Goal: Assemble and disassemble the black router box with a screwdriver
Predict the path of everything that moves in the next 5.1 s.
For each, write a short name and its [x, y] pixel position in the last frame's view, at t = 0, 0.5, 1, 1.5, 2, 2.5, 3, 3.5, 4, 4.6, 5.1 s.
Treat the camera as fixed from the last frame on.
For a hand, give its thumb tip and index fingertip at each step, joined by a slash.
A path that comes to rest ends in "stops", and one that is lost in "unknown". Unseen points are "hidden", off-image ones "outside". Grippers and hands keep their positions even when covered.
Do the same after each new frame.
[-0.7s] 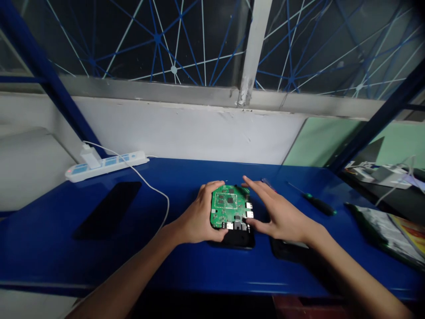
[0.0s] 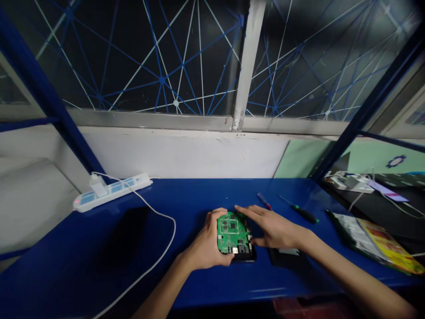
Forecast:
green circuit board: [233, 233] [230, 227] [229, 228] [231, 228] [233, 224] [233, 222] [233, 225] [222, 223] [217, 218] [216, 214] [216, 214]
black router base shell: [242, 253] [234, 244] [234, 245] [235, 244] [236, 241] [234, 240] [235, 239] [224, 237] [216, 233] [218, 214] [218, 214]
black router cover with label: [287, 257] [287, 257] [287, 257] [287, 257] [287, 257] [287, 257] [287, 257] [287, 257] [286, 247] [286, 248] [256, 239]
left hand: [229, 256]/[226, 213] [231, 268]/[220, 216] [231, 268]/[222, 217] [231, 274]/[227, 220] [231, 275]/[225, 220] [231, 272]/[224, 221] [230, 271]/[228, 232] [218, 266]/[217, 232] [209, 261]/[209, 229] [208, 255]/[205, 227] [207, 259]/[203, 224]
right hand: [257, 241]/[235, 207] [256, 246]/[243, 212] [257, 249]/[245, 214] [254, 248]/[241, 214] [250, 235]/[243, 213] [248, 233]/[239, 216] [250, 238]/[242, 218] [276, 240]/[268, 219] [300, 271]/[288, 223] [301, 271]/[290, 222] [265, 265]/[263, 211]

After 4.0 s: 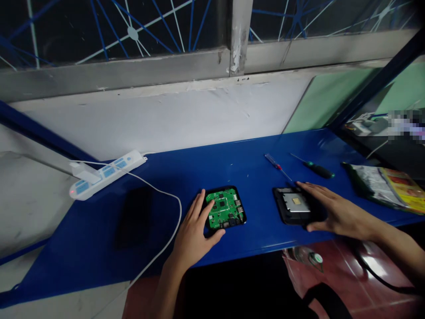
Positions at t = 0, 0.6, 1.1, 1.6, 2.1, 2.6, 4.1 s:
green circuit board: [224, 209] [225, 196] stops
black router base shell: [224, 211] [223, 191] stops
black router cover with label: [296, 205] [296, 207] [267, 208] [235, 223] [239, 222] [240, 225] [237, 234]
left hand: [220, 227]/[215, 201] [219, 223]/[211, 199] [218, 226]/[209, 198] [234, 241]/[215, 199] [229, 243]/[218, 197] [229, 248]/[222, 199] [236, 262]/[210, 203]
right hand: [308, 223]/[299, 183] [309, 223]/[303, 183] [277, 228]/[276, 179] [246, 245]/[240, 190] [250, 249]/[247, 192] [256, 246]/[251, 195] [251, 271]/[250, 198]

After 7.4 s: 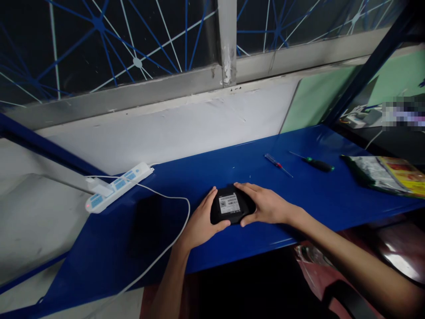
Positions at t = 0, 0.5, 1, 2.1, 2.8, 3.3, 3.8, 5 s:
black router cover with label: [230, 205] [229, 207] [228, 207] [229, 207] [230, 208] [230, 208] [240, 212] [243, 207]
small red screwdriver with clear handle: [279, 165] [279, 165] [279, 165] [279, 165] [279, 165] [279, 165] hidden [250, 161]
left hand: [226, 222]/[217, 189] [225, 228]/[217, 190] [225, 231]/[216, 190] [224, 230]/[220, 192] [227, 233]/[220, 194] [228, 234]/[222, 195] [239, 235]/[228, 198] [243, 232]/[229, 197]
right hand: [241, 227]/[234, 184] [239, 229]/[232, 189] [239, 232]/[233, 189] [239, 235]/[232, 189] [240, 239]/[233, 189] [240, 239]/[235, 188] [265, 159]/[269, 151] [257, 157]/[258, 152]

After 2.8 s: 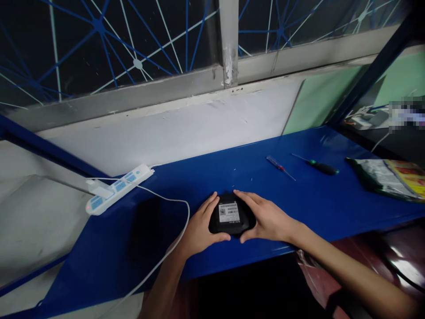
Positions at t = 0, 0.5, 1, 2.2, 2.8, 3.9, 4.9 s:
black router cover with label: [230, 214] [231, 213] [242, 218] [244, 212] stops
small red screwdriver with clear handle: [281, 167] [281, 167] hidden [251, 164] [253, 164] [253, 178] [264, 164]
left hand: [228, 238]/[221, 197] [229, 239]/[222, 199] [240, 239]/[229, 202] [244, 237]/[230, 201] [244, 237]/[230, 201] [241, 235]/[227, 201] [241, 234]/[227, 201]
right hand: [241, 244]/[234, 192] [241, 244]/[236, 191] [267, 161]/[271, 153] [258, 159]/[260, 154] [260, 157]/[262, 153] [255, 164]/[251, 160] [269, 154]/[271, 146]

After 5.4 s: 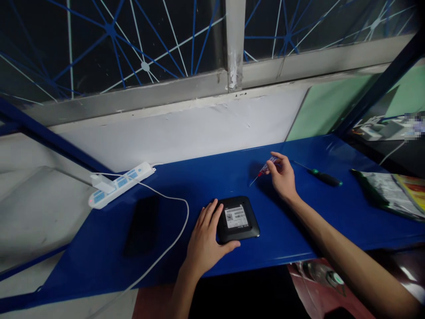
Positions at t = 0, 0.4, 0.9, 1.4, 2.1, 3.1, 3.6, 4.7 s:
small red screwdriver with clear handle: [263, 171] [256, 183] [249, 197] [248, 199] [248, 178] [237, 200] stops
right hand: [267, 161]/[270, 153] [260, 167]/[258, 160] [248, 181]/[243, 173] [245, 184]/[239, 177] [255, 171]/[257, 165] [244, 186]/[242, 178] [241, 190]/[238, 182] [241, 190]/[238, 182]

